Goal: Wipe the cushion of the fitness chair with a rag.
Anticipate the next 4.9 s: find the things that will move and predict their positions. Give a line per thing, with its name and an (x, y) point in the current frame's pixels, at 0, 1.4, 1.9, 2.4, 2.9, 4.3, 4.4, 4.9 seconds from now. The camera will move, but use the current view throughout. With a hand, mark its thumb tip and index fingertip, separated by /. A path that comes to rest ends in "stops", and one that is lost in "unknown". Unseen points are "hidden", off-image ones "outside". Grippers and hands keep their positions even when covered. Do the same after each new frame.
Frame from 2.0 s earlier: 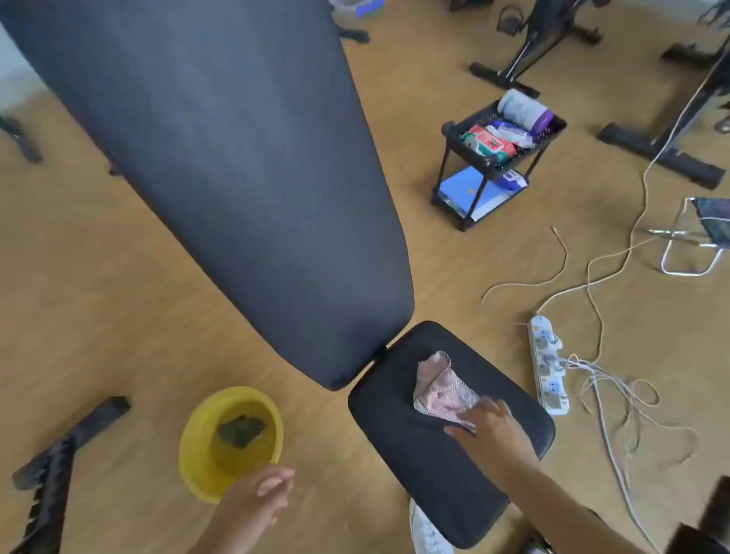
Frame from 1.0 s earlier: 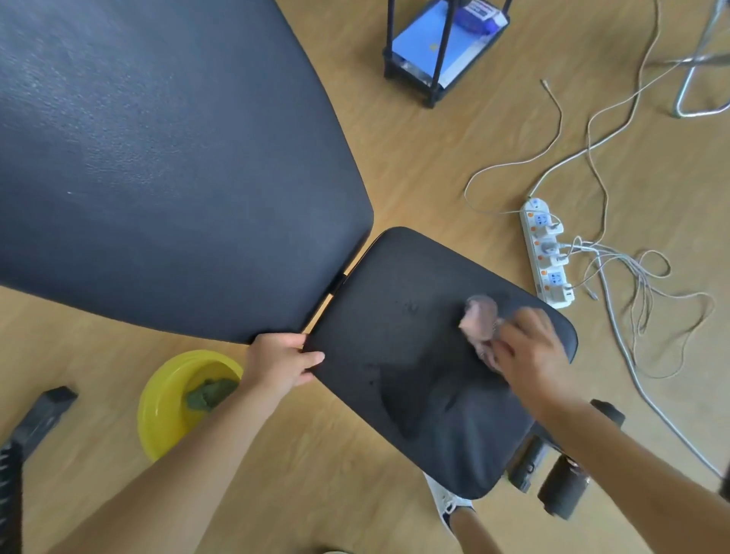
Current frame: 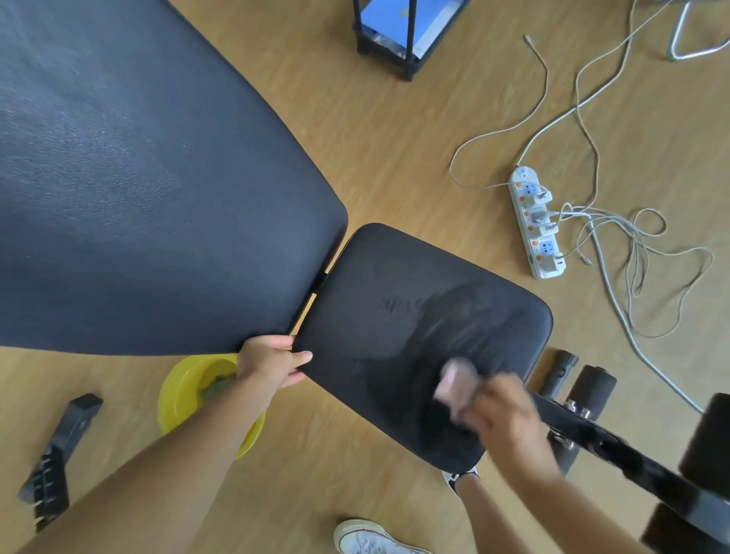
pink rag: (459, 386) (333, 366) (311, 348) (321, 382) (403, 232) (474, 459) (432, 482) (311, 387)
left hand: (312, 353)/(296, 338) (313, 358)/(297, 342) (317, 358)/(306, 345) (271, 371)/(302, 349) (313, 353)/(297, 342) stops
right hand: (473, 399)/(468, 413) (356, 363)/(361, 372) (340, 342)/(337, 342) (351, 386)/(349, 390) (400, 224)/(421, 236) (480, 432)/(470, 445) (444, 462)/(429, 461) (321, 370)/(312, 386)

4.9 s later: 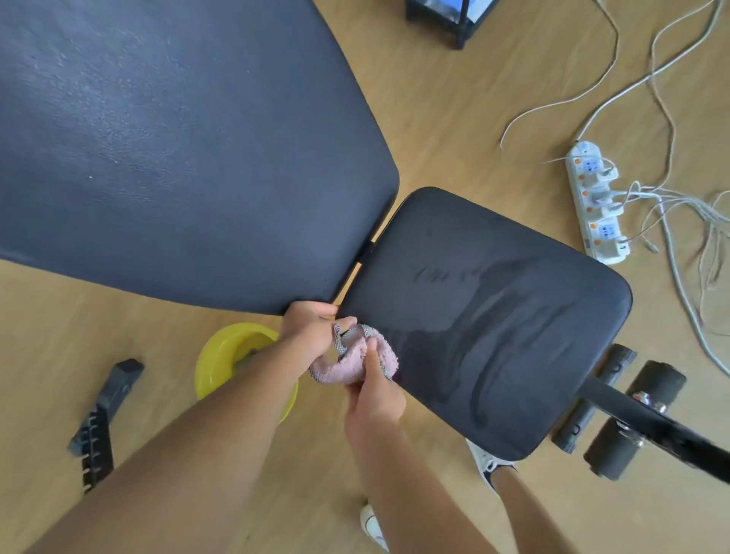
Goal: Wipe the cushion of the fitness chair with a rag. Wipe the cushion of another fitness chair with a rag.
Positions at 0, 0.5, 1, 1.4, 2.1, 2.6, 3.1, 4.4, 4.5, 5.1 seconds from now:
pink rag: (355, 356) (471, 464) outside outside outside outside outside outside outside outside
left hand: (356, 321)/(333, 309) (321, 390)/(304, 358) outside outside outside outside outside outside outside outside
right hand: (365, 340)/(354, 357) (470, 464)/(468, 468) outside outside outside outside outside outside outside outside

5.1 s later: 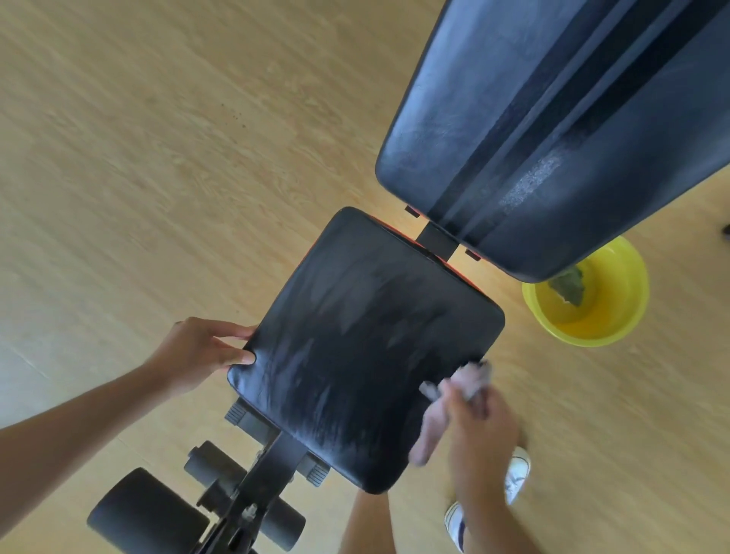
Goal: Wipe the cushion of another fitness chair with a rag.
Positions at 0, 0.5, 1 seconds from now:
pink rag: (451, 402) (444, 293) (263, 397)
right hand: (445, 383)/(451, 393) (440, 310)/(445, 286) (261, 415)/(249, 422)

